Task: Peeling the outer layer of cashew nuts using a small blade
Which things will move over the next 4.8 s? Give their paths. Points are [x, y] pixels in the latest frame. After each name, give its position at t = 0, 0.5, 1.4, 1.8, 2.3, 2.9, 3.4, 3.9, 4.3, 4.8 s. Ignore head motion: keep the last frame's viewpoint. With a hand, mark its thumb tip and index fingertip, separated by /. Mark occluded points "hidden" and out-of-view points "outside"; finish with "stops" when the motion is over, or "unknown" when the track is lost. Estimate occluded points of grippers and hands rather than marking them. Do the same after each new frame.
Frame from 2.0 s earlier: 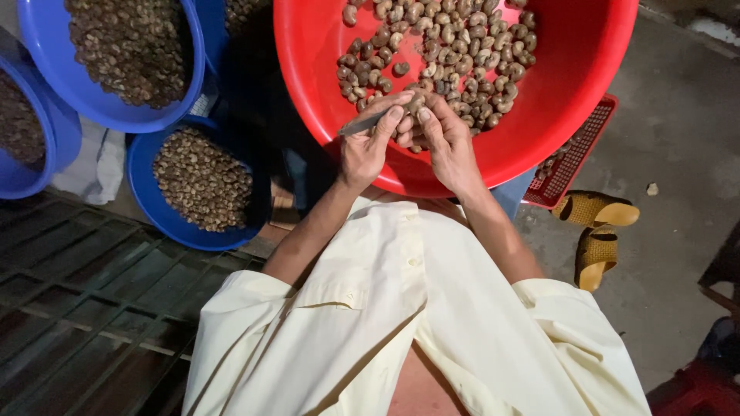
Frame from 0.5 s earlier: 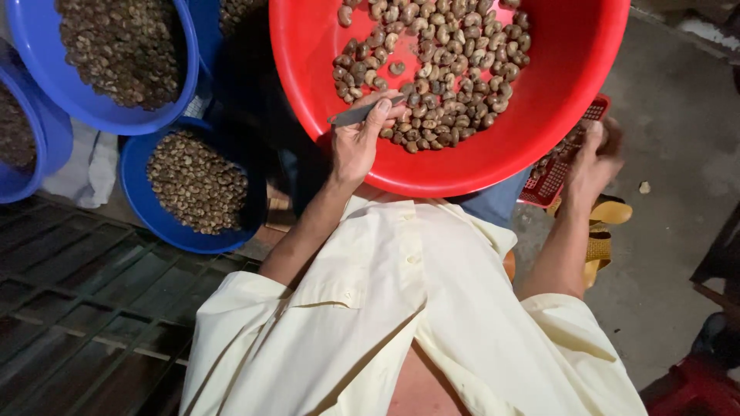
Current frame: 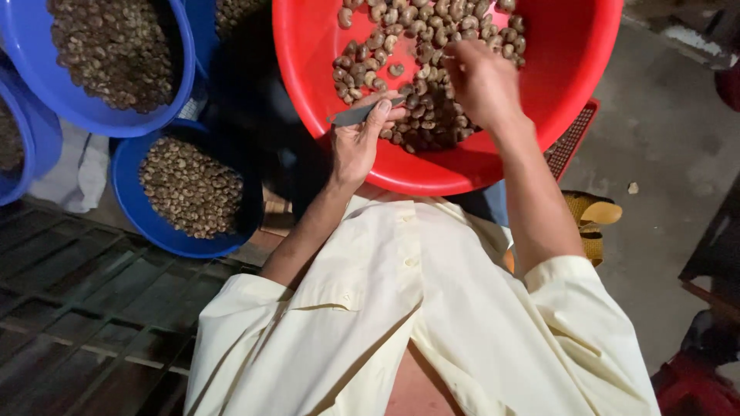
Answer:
small grey metal blade: [361, 113] [355, 115] [370, 125] [373, 128] [365, 124] [368, 125] [369, 128] [361, 117] [348, 110] [340, 113]
brown cashew nut: hidden hidden [414, 111] [415, 112] [413, 106] [416, 109] [419, 108] [577, 104] hidden hidden
left hand: [381, 104]/[393, 94] [375, 107]/[387, 96] [402, 115]/[412, 102] [407, 115]/[416, 104] [396, 110]/[408, 99] [399, 115]/[410, 103] [401, 114]/[411, 101] [387, 110]/[396, 98] [370, 99]/[381, 89] [359, 101]/[372, 89]
right hand: [456, 53]/[447, 51] [414, 69]/[422, 47] [417, 117]/[416, 90] [417, 113]/[413, 96] [413, 117]/[414, 118] [423, 109]/[414, 92] [423, 116]/[418, 88] [574, 108]/[581, 93] [598, 120]/[619, 107] [390, 64]/[373, 33]

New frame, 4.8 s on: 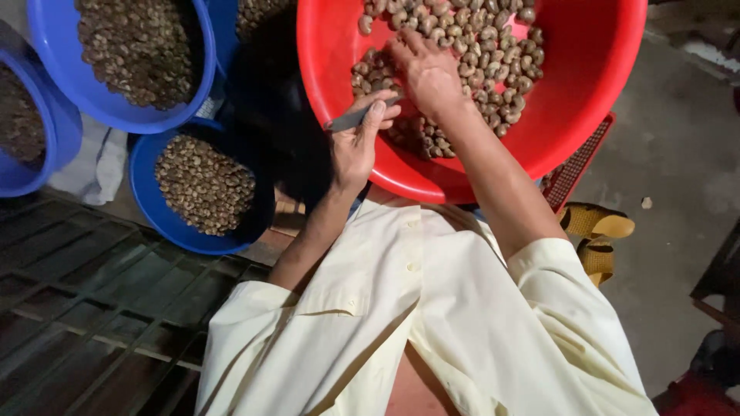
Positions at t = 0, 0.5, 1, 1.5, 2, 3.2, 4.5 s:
small grey metal blade: [356, 117] [362, 113] [393, 118] [395, 123] [393, 117] [390, 120] [396, 125]
left hand: [376, 106]/[389, 95] [383, 104]/[395, 93] [422, 107]/[434, 95] [426, 111]/[438, 99] [421, 109]/[433, 98] [419, 112]/[430, 100] [431, 115]/[440, 104]
right hand: [407, 71]/[391, 39] [418, 58]/[418, 45] [442, 100]/[454, 65] [442, 112]/[456, 76] [438, 115]/[462, 72] [436, 117]/[454, 78] [439, 115]/[431, 93]

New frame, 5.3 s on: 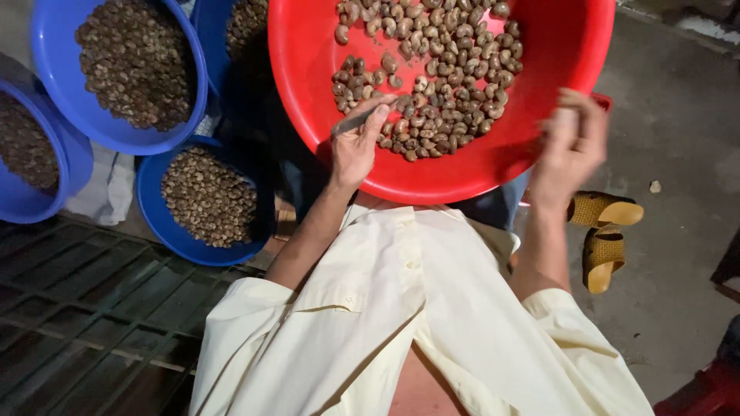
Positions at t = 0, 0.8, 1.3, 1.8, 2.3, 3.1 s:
brown cashew nut: hidden hidden hidden [400, 92] [410, 101] [413, 106]
left hand: [383, 109]/[392, 98] [371, 110]/[382, 99] [367, 110]/[379, 100] [374, 106]/[384, 91] [392, 113]/[404, 98] [384, 117]/[399, 102]
right hand: [564, 111]/[560, 98] [418, 64]/[414, 41] [414, 74]/[411, 63] [402, 97]/[403, 81] [411, 109]/[414, 95] [412, 114]/[409, 99]

